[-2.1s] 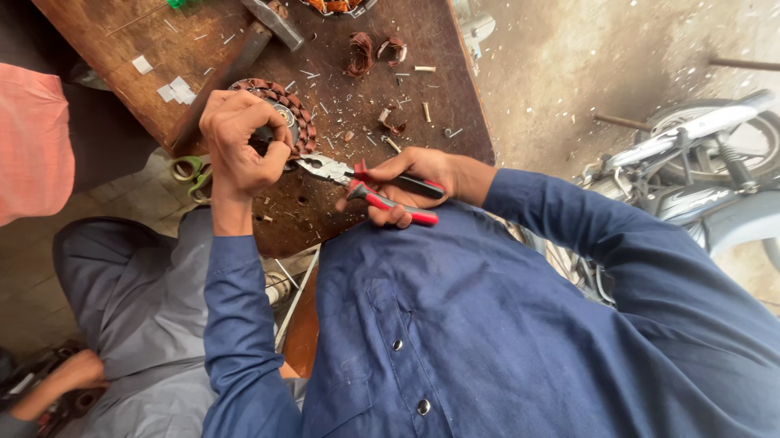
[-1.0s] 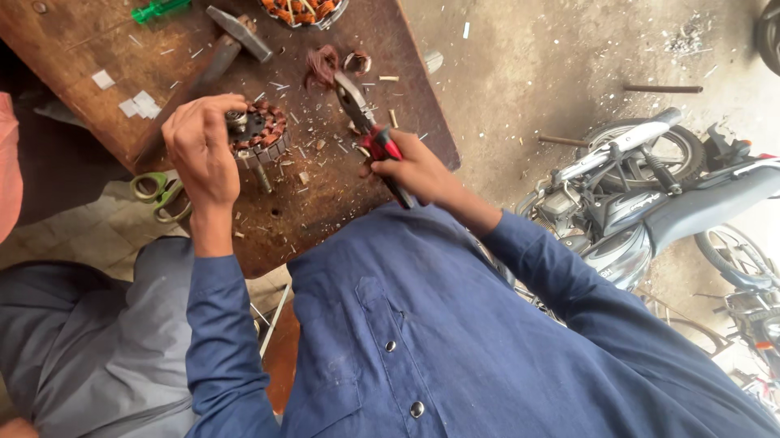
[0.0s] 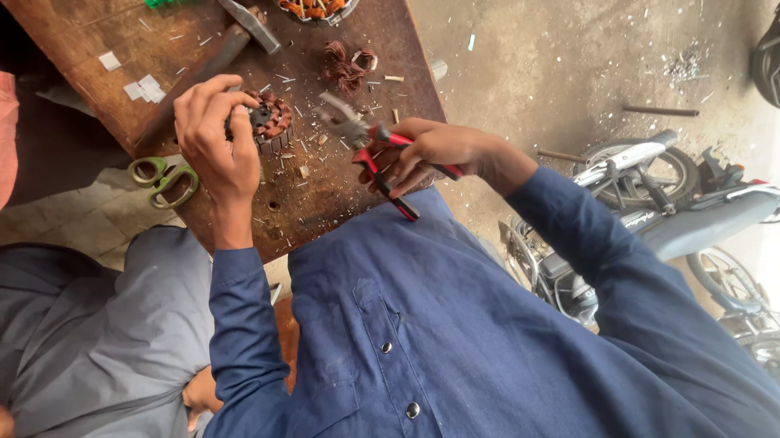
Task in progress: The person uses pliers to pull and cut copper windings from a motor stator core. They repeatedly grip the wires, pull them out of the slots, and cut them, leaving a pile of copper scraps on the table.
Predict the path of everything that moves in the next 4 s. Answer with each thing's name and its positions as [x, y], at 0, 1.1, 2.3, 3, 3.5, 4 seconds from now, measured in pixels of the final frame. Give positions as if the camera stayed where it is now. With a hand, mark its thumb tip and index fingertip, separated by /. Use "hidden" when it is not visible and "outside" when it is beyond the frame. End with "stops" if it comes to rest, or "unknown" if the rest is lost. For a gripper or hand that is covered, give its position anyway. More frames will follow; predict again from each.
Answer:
red and black pliers: [375, 146] [345, 161] [332, 152] [339, 149] [328, 157] [324, 154]
stator with dark copper windings: [258, 120] [248, 123] [245, 116] [246, 114] [240, 115] [246, 120]
left hand: [240, 109]/[248, 105] [286, 159]/[256, 128] [280, 149]/[250, 120] [283, 137]/[265, 124] [281, 136]/[263, 128] [279, 146]/[259, 126]
right hand: [400, 172]/[368, 158] [368, 174]/[352, 172] [328, 154]/[328, 167] [345, 173]/[334, 149] [346, 178]/[325, 146] [349, 185]/[322, 142]

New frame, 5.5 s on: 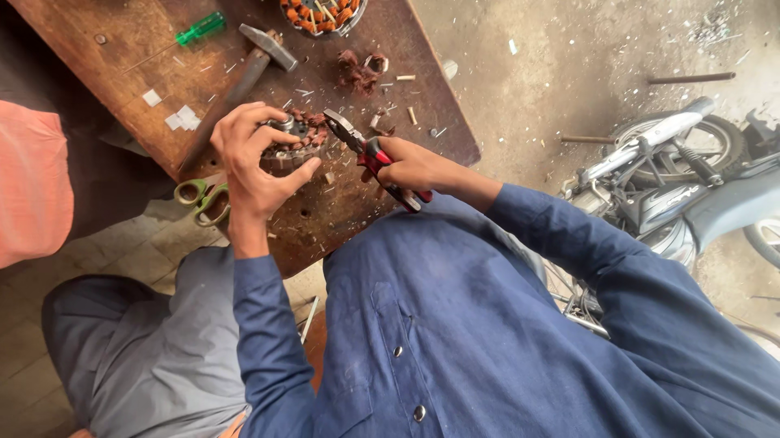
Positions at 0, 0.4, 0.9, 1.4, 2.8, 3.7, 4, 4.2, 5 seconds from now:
red and black pliers: [370, 153] [375, 154] [384, 171] [387, 164] [367, 165] [375, 179] [378, 178] [374, 177] [363, 175]
stator with dark copper windings: [289, 136] [295, 133] [296, 138] [293, 137] [266, 134] [294, 137] [295, 133] [289, 130] [283, 129]
curved copper wire bundle: [317, 122] [333, 88] stops
left hand: [315, 160]/[291, 140] [323, 153]/[275, 112] [318, 150]/[279, 119] [320, 150]/[273, 118] [289, 145]/[249, 112] [304, 128]/[280, 117] [293, 123]/[281, 107] [275, 123]/[271, 106] [260, 130]/[259, 109]
right hand: [382, 179]/[365, 165] [393, 179]/[368, 167] [406, 189]/[383, 186] [415, 183]/[382, 178] [371, 170]/[368, 182] [371, 181]/[366, 190] [387, 199]/[378, 197] [374, 202]/[375, 203] [364, 199]/[367, 201]

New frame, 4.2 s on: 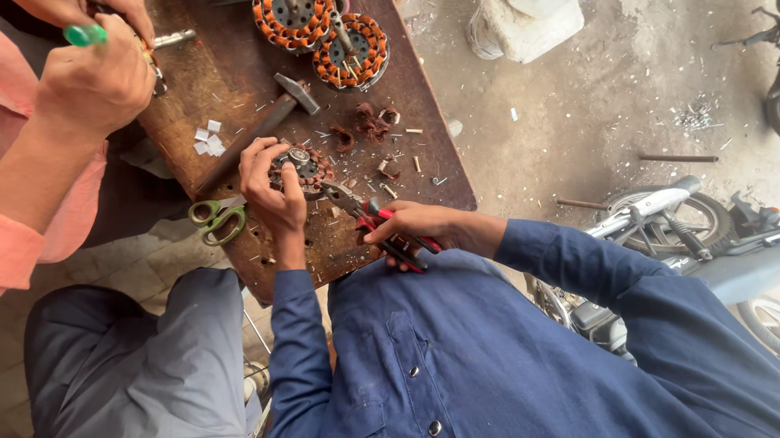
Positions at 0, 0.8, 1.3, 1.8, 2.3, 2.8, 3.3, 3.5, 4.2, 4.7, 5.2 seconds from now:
red and black pliers: [370, 218] [361, 215] [366, 213] [369, 205] [364, 207] [371, 202] [371, 203] [371, 203] [364, 201] [358, 197] [359, 207]
stator with dark copper windings: [299, 170] [293, 170] [293, 167] [290, 167] [287, 165] [291, 158] [291, 155] [292, 156] [285, 158] [284, 160] [281, 164]
left hand: [287, 163]/[286, 149] [273, 169]/[275, 151] [279, 161]/[278, 148] [330, 196]/[312, 180] [329, 198]/[308, 184] [334, 192]/[312, 177] [336, 190]/[313, 173] [336, 192]/[312, 175] [329, 188]/[303, 175] [326, 188]/[302, 178] [328, 189]/[304, 182]
right hand: [368, 240]/[370, 242] [360, 237]/[363, 240] [367, 232]/[360, 233] [371, 218]/[361, 219] [359, 214]/[364, 222] [362, 216]/[373, 221] [362, 219]/[372, 218] [360, 221]/[369, 215] [358, 209]/[362, 219] [362, 181]/[331, 203] [373, 217]/[336, 221]

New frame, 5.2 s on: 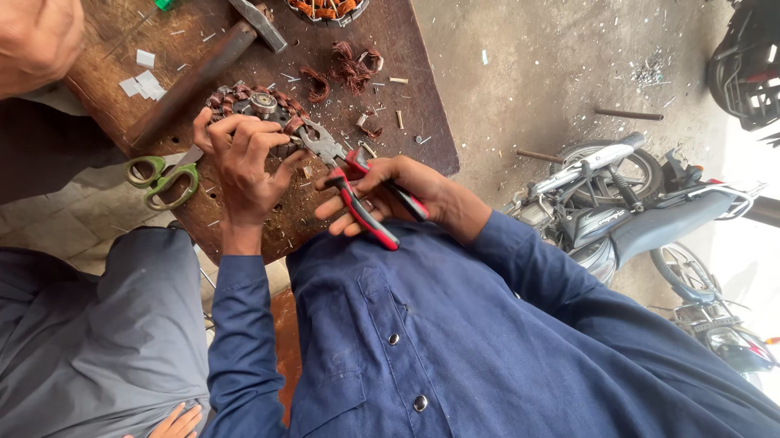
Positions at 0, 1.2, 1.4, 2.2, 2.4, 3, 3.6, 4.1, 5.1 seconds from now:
red and black pliers: [349, 173] [344, 177] [341, 179] [342, 177] [345, 165] [344, 153] [324, 151] [358, 135] [327, 169]
stator with dark copper windings: [256, 118] [257, 132] [260, 131] [259, 127] [257, 124] [257, 124] [246, 133] [243, 132] [242, 140]
copper wire bundle: hidden hidden hidden hidden hidden hidden hidden [297, 104] [310, 70]
left hand: [311, 149]/[283, 140] [305, 160]/[282, 147] [307, 158]/[287, 147] [308, 151]/[288, 143] [308, 149]/[288, 143] [306, 142]/[287, 139] [296, 157]/[274, 150] [283, 156]/[258, 145] [234, 129]/[231, 127]
right hand: [364, 184]/[322, 187] [352, 168]/[320, 188] [348, 179]/[318, 190] [339, 189]/[338, 183] [349, 186]/[343, 174] [353, 175]/[352, 166] [352, 158]/[350, 147] [358, 151]/[349, 145] [333, 186]/[316, 177]

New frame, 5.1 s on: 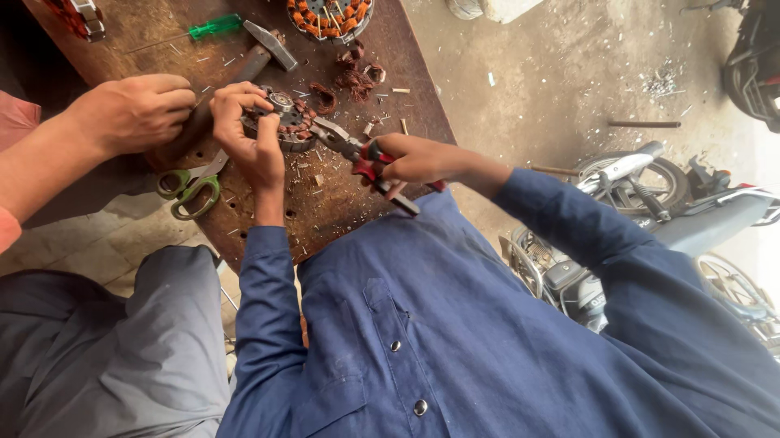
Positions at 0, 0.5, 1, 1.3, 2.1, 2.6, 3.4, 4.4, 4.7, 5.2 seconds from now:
red and black pliers: [368, 159] [371, 166] [375, 150] [371, 156] [360, 164] [363, 167] [355, 170] [343, 162] stops
stator with dark copper windings: [279, 119] [270, 118] [277, 113] [276, 114] [269, 110] [271, 112] [266, 109] stops
left hand: [271, 106]/[268, 103] [323, 157]/[299, 126] [323, 150]/[302, 123] [325, 148]/[302, 121] [321, 150]/[301, 118] [322, 148]/[307, 117] [320, 147]/[297, 116] [311, 136]/[282, 113] [308, 132]/[278, 112] [307, 134]/[282, 122]
right hand: [376, 177]/[355, 169] [378, 181]/[362, 174] [383, 168]/[373, 160] [370, 163]/[367, 150] [363, 178]/[353, 156] [378, 195]/[362, 186] [364, 203]/[356, 181] [369, 187]/[335, 183] [349, 197]/[334, 187] [352, 196]/[351, 175]

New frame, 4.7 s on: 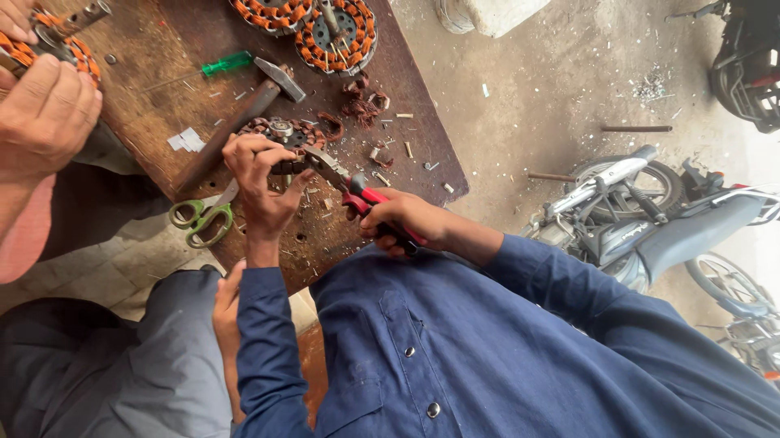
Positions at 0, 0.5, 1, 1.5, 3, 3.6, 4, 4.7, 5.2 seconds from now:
red and black pliers: [355, 192] [359, 189] [357, 185] [360, 185] [378, 165] [383, 180] [380, 187] [381, 184] [365, 202]
stator with dark copper windings: [280, 144] [281, 143] [283, 144] [283, 144] [290, 144] [294, 152] stops
copper wire bundle: hidden hidden hidden hidden [314, 149] [348, 136] stops
left hand: [323, 165]/[294, 148] [322, 166]/[298, 157] [325, 167]/[297, 155] [331, 165]/[280, 138] [334, 166]/[284, 136] [259, 145]/[265, 144] [261, 144]/[269, 142] [247, 135]/[258, 137] [247, 130]/[259, 138]
right hand: [365, 225]/[350, 215] [367, 222]/[364, 201] [376, 210]/[343, 212] [380, 204]/[348, 208] [405, 197]/[403, 171] [379, 207]/[380, 201] [387, 217]/[373, 211] [394, 219]/[368, 196] [388, 234]/[357, 211]

